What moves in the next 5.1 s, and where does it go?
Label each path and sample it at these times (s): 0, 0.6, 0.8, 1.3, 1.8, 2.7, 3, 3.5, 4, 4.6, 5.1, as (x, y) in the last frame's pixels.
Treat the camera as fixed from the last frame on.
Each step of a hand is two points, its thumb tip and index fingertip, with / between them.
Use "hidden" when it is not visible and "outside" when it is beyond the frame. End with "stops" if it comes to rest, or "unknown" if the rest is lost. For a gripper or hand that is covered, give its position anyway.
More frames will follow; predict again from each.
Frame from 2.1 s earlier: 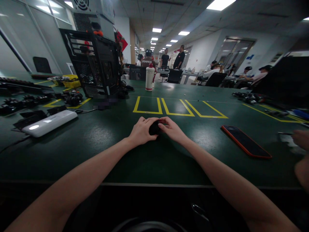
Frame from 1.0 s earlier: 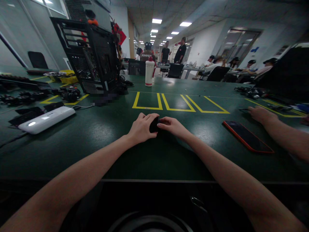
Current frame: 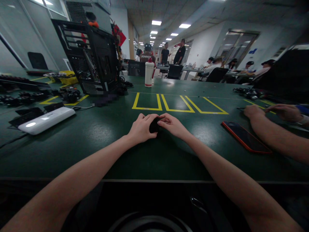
right hand: (159, 123)/(158, 120) (159, 127)/(159, 121) (160, 127)/(159, 121) (159, 122)/(159, 118) (158, 121)/(158, 124) (159, 122)/(160, 119) (158, 130)/(159, 123) (160, 122)/(159, 120) (159, 122)/(158, 120) (158, 121)/(159, 125) (158, 125)/(157, 125)

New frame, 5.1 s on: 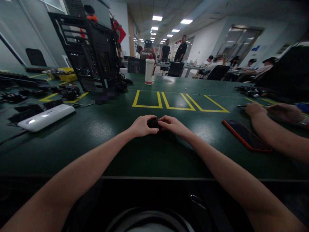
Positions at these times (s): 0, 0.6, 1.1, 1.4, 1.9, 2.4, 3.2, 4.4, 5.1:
small black device: (153, 123) (153, 123) (153, 123) (153, 123) (153, 123) (156, 130) (157, 125) (156, 120) (155, 119)
left hand: (157, 130)/(157, 118) (157, 130)/(157, 118) (158, 130)/(158, 119) (158, 130)/(158, 118) (158, 130)/(158, 119) (160, 139)/(161, 124) (158, 134)/(163, 118) (160, 127)/(162, 111) (159, 126)/(161, 111)
right hand: (158, 123)/(158, 123) (158, 126)/(157, 122) (158, 120)/(158, 120) (159, 128)/(157, 122) (158, 122)/(157, 121) (160, 125)/(159, 128) (161, 129)/(160, 122) (161, 117)/(159, 115) (160, 116)/(158, 117)

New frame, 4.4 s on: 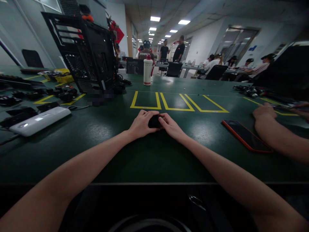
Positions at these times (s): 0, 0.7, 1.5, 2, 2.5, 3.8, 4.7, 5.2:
left hand: (158, 129)/(160, 113) (157, 128)/(159, 113) (158, 128)/(158, 113) (158, 129)/(159, 113) (158, 128)/(159, 113) (157, 129)/(159, 113) (161, 131)/(162, 123) (160, 132)/(162, 123)
right hand: (159, 119)/(157, 117) (158, 118)/(157, 119) (157, 122)/(155, 115) (159, 119)/(156, 117) (157, 120)/(155, 121) (158, 119)/(156, 120) (160, 122)/(161, 128) (159, 125)/(157, 125)

